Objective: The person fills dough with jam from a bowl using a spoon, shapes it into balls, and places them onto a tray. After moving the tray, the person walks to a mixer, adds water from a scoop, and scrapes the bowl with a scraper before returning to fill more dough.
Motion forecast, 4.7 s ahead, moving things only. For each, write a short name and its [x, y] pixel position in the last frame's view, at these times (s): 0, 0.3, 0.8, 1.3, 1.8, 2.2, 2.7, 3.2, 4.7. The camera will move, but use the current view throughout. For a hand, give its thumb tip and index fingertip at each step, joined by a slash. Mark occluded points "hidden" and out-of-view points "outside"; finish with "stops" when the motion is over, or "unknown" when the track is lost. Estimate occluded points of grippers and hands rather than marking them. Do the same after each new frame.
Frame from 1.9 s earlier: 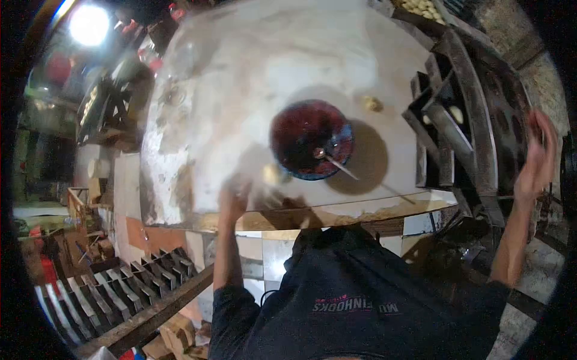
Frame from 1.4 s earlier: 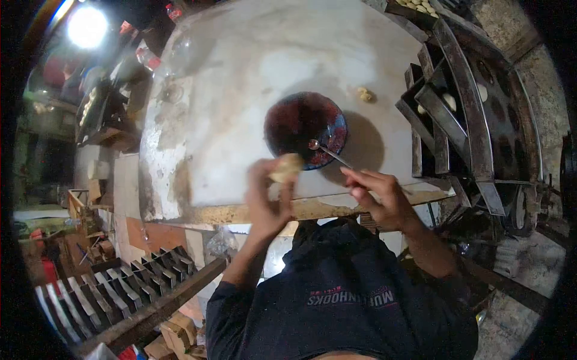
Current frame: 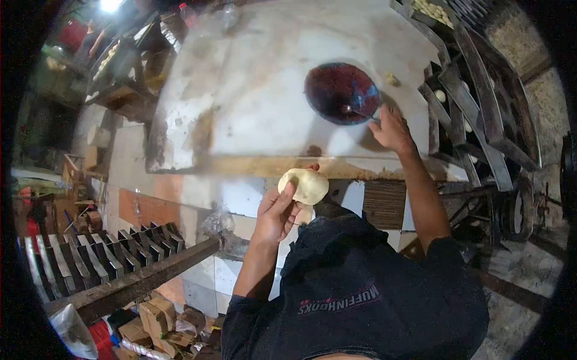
metal spoon: [361, 113] [350, 109] [339, 111] [343, 109] [365, 112] stops
dough ball: [304, 185] [279, 146] [290, 107] [324, 94] [299, 101] [238, 248] [289, 274] [488, 204] [505, 100]
left hand: [288, 180]/[304, 167] [267, 142]/[273, 132] [282, 104]/[283, 101] [309, 87]/[317, 88] [312, 118]/[281, 97] [246, 259]/[231, 226] [268, 290]/[288, 248] [511, 218]/[506, 173] [405, 32]/[403, 16]
right hand: [372, 117]/[379, 118] [362, 106]/[362, 99] [356, 99]/[351, 99] [369, 113]/[359, 101] [303, 115]/[309, 94] [255, 248]/[253, 224] [312, 275]/[313, 264] [496, 213]/[506, 198] [546, 164]/[550, 157]

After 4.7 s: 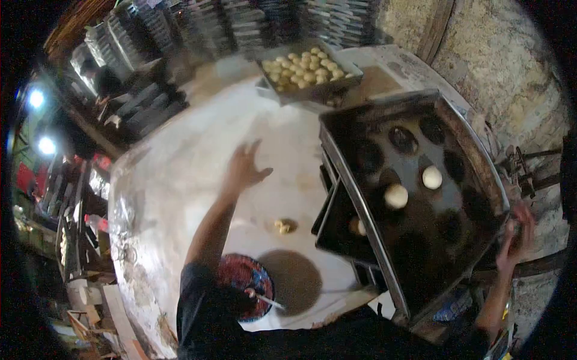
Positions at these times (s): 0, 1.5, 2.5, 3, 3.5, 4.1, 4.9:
metal spoon: [265, 299] [265, 299] [265, 299] [265, 299] [265, 299] [265, 299] [248, 295]
metal tray of dough balls: [305, 72] [200, 145] [174, 324] stops
dough ball: hidden hidden hidden [174, 325] [217, 331] outside [214, 352]
left hand: [269, 160]/[258, 137] [150, 178]/[162, 169] [208, 357]/[208, 355] [173, 322]/[173, 328] [230, 341]/[187, 321] outside [202, 355]/[202, 341]
right hand: [513, 223]/[519, 206] [493, 246]/[497, 241] [363, 321]/[365, 321] [267, 338]/[270, 335] [223, 332]/[212, 323] outside [259, 297]/[260, 290]

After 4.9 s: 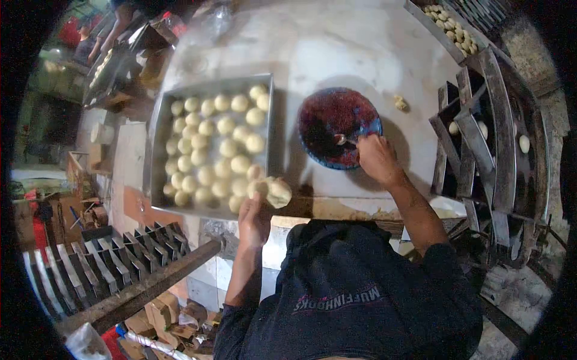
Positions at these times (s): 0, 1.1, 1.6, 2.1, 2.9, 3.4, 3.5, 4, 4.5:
metal spoon: [350, 140] [341, 147] [368, 159] stops
dough ball: [272, 192] [312, 144] [290, 157] [235, 301] [404, 301] [485, 270] [478, 247] hidden hidden
left hand: [255, 190]/[260, 173] [301, 133]/[308, 130] [290, 167]/[276, 146] [228, 330]/[219, 289] [405, 336]/[413, 312] [517, 263]/[515, 256] [511, 241]/[506, 241] [493, 253]/[502, 241] [235, 145]/[222, 154]
right hand: [365, 147]/[366, 141] [368, 163]/[357, 145] [310, 160]/[305, 153] [242, 323]/[244, 322] [426, 313]/[438, 309] [501, 272]/[513, 257] [513, 265]/[524, 253] [522, 184]/[521, 168] [504, 228]/[507, 202]

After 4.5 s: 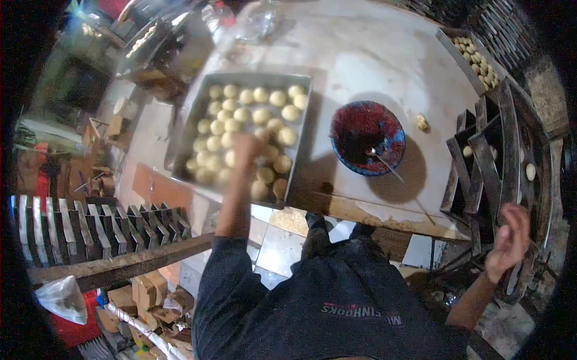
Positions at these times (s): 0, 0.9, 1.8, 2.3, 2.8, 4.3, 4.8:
metal spoon: [386, 164] [386, 164] [376, 153] [372, 140] [363, 146] [379, 160] [379, 160]
dough ball: [257, 147] [443, 275] [304, 203] [310, 160] [324, 139] [232, 301] [362, 311]
left hand: [267, 135]/[252, 142] [430, 262]/[429, 230] [292, 197]/[306, 185] [301, 154]/[307, 147] [318, 135]/[324, 135] [246, 303]/[238, 284] [347, 325]/[364, 307]
right hand: [507, 228]/[509, 207] [438, 247]/[436, 236] [384, 159]/[391, 156] [386, 150]/[385, 145] [382, 151]/[377, 157] [244, 300]/[246, 283] [373, 309]/[383, 304]

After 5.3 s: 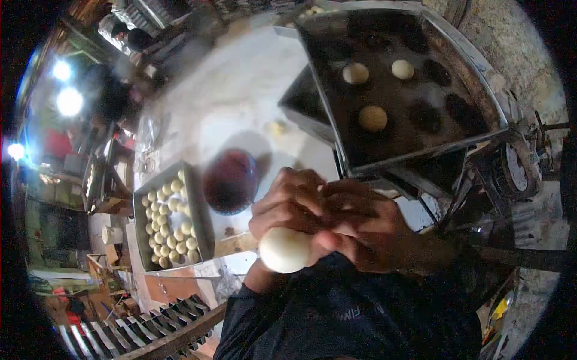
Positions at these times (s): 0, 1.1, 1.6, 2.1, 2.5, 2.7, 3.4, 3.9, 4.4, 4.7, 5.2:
metal spoon: [251, 188] [251, 188] [251, 188] [251, 188] [251, 188] [251, 188] [246, 186] [236, 189] [234, 191] [251, 196] [251, 196]
dough ball: [285, 249] hidden hidden [334, 44] stops
dough ball: hidden [178, 246] [168, 229] [216, 220] [193, 276] [183, 291] [186, 241] [188, 215] [204, 200] [187, 211] [160, 304]
left hand: [342, 231]/[321, 215] [179, 237]/[175, 234] [173, 224]/[167, 222] [221, 222]/[207, 200] [193, 281]/[186, 261] [183, 293]/[186, 285] [177, 241]/[184, 230] [179, 216]/[188, 210] [192, 200]/[203, 193] [177, 213]/[183, 200] [160, 312]/[157, 291]
right hand: [337, 241]/[320, 221] [279, 27]/[276, 7] [211, 216]/[218, 199] [222, 234]/[207, 203] [186, 269]/[187, 262] [170, 279]/[174, 274] [246, 188]/[246, 181] [236, 184]/[237, 185] [249, 195]/[238, 188] [193, 216]/[195, 206] [159, 305]/[156, 292]

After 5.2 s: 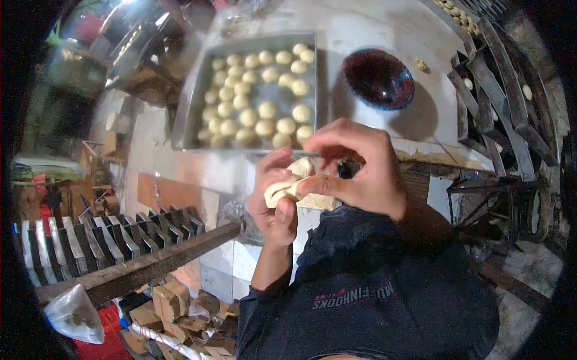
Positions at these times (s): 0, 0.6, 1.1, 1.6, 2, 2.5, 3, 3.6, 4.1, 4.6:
dough ball: [288, 184] [370, 233] [532, 165] [551, 156] [533, 119] stops
dough ball: hidden hidden hidden hidden hidden [286, 83] [442, 95] [470, 144] [350, 166] [345, 110]
left hand: [287, 202]/[282, 158] [348, 247]/[370, 223] [544, 180]/[539, 144] [545, 172]/[545, 159] [514, 168]/[520, 152] [292, 77]/[281, 74] [438, 109]/[428, 51] [459, 147]/[443, 118] [353, 168]/[361, 160] [341, 107]/[342, 99]
right hand: [306, 184]/[310, 154] [397, 232]/[404, 212] [531, 181]/[537, 162] [556, 158]/[554, 146] [537, 127]/[534, 109] [516, 100]/[515, 89] [446, 103]/[439, 88] [482, 140]/[484, 116] [373, 139]/[366, 133] [401, 97]/[402, 93]

